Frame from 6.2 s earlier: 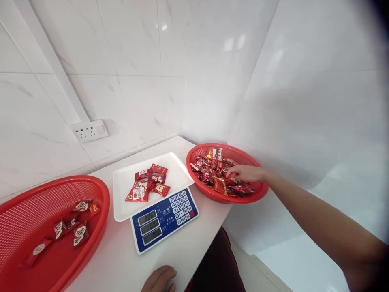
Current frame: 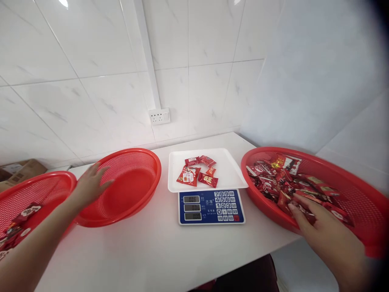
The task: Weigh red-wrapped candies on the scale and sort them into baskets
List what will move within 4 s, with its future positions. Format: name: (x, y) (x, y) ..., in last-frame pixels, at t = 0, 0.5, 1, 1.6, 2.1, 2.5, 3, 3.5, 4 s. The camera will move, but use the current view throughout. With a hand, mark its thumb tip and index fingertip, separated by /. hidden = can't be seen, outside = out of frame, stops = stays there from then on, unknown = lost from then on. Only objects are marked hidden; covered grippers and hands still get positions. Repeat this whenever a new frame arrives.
red and white candy packet with cream back: (188, 176) (192, 179) (190, 173) (160, 200) (142, 184) (145, 180) stops
small red candy with white label: (191, 161) (191, 161) (191, 161) (191, 161) (190, 162) (112, 202) stops
dark red candy with white lettering: (207, 161) (207, 161) (207, 161) (207, 161) (201, 159) (197, 157) (192, 156) (129, 197) (129, 197)
small red candy: (211, 171) (211, 171) (211, 171) (211, 171) (211, 171) (211, 171) (211, 171) (209, 171) (202, 175)
left hand: (112, 177)/(110, 167) (194, 182)/(201, 172) (196, 179)/(196, 172) (151, 192)/(148, 189) (140, 194)/(136, 180) (144, 204)/(150, 194) stops
right hand: (291, 204)/(292, 196) (291, 205)/(290, 198) (237, 189)/(232, 179) (157, 194)/(160, 189) (194, 165)/(188, 161) (175, 155)/(173, 145) (190, 154)/(189, 155) (213, 173)/(202, 173) (206, 184)/(201, 179)

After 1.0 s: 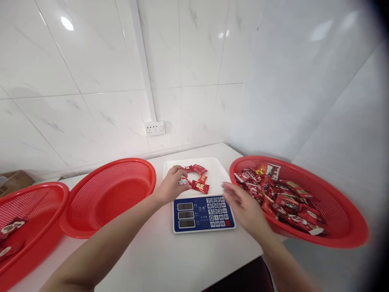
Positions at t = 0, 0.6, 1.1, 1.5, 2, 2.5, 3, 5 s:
red and white candy packet with cream back: (184, 181) (156, 207) (140, 192) (142, 187) stops
small red candy with white label: (188, 169) (188, 169) (184, 171) (107, 211) stops
dark red candy with white lettering: (199, 169) (199, 169) (194, 167) (191, 166) (187, 164) (125, 205) stops
red candy with gold lettering: (201, 187) (201, 187) (201, 187) (201, 187) (201, 187) (201, 186) (197, 186) (104, 193)
small red candy: (202, 178) (202, 178) (202, 178) (202, 178) (202, 178) (202, 179) (196, 183) (101, 204)
left hand: (189, 186)/(190, 179) (148, 198)/(145, 196) (136, 202)/(133, 188) (140, 212)/(146, 202) (140, 213)/(146, 203) (139, 213)/(144, 204) (139, 212)/(144, 204) (151, 209)/(152, 197)
right hand: (225, 193)/(221, 184) (153, 200)/(156, 195) (187, 173)/(182, 170) (170, 164)/(168, 154) (184, 163)/(183, 163) (205, 181)/(195, 181) (199, 191)/(195, 186) (258, 175)/(255, 166)

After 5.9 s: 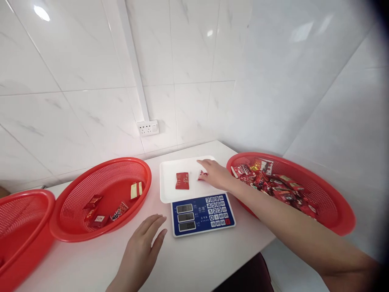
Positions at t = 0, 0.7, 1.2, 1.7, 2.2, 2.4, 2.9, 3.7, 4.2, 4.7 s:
red and white wrapped candy: (202, 175) (203, 177) (192, 175) stops
left hand: (163, 230)/(166, 218) (162, 239)/(166, 226) (146, 223)/(147, 210) unknown
right hand: (200, 176)/(196, 162) (195, 170)/(193, 159) (195, 179)/(191, 169) (270, 196)/(263, 193) (272, 209)/(257, 193) (262, 207)/(254, 198) (259, 202)/(250, 189) (257, 179)/(254, 178) (252, 196)/(244, 183) (262, 176)/(260, 174)

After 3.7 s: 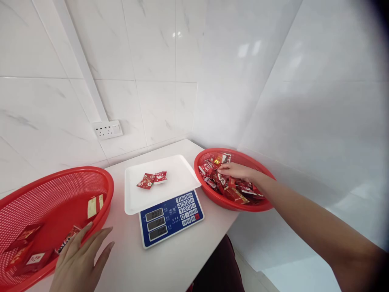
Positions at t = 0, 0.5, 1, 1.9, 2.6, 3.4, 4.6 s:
red candy packet with gold circle pattern: hidden hidden hidden (159, 207) (146, 190) stops
dark red candy with white emblem: hidden hidden hidden (169, 220) (164, 191) stops
pale pink and white candy: hidden hidden (221, 164) (175, 202) (201, 198) (169, 249) (165, 185)
red candy packet with black and white print: hidden hidden (225, 175) (179, 235) (203, 224) (184, 254) (180, 274)
right hand: (218, 173)/(217, 172) (216, 189)/(209, 178) (222, 170)/(221, 168) (168, 217)/(160, 210) (198, 207)/(191, 211) (172, 240)/(174, 249) (179, 264)/(180, 269)

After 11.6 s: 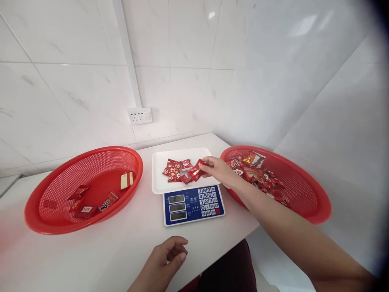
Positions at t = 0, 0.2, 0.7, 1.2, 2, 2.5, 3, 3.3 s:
red plastic basket: (86, 189) (86, 189) (86, 189) (86, 189) (40, 189) hidden hidden hidden
red plastic basket: hidden outside outside outside outside (49, 209) (92, 185) (110, 174)
red and white candy packet with cream back: (126, 180) (126, 180) (126, 180) (126, 180) (97, 186) hidden hidden hidden
small red candy with white label: (86, 210) (86, 210) (86, 210) (86, 210) (35, 216) hidden hidden hidden
dark red candy with white lettering: (108, 201) (108, 201) (108, 201) (108, 201) (72, 214) hidden hidden hidden
red candy with gold lettering: (79, 192) (79, 192) (79, 192) (79, 192) (58, 176) hidden hidden hidden
red candy packet with gold print: (196, 170) (183, 173) stops
left hand: (186, 252)/(188, 244) (178, 255)/(181, 246) (173, 239)/(177, 236) (162, 223)/(164, 215) (78, 219)/(67, 205) unknown
right hand: (200, 166)/(198, 164) (200, 165)/(197, 156) (245, 197)/(243, 189) stops

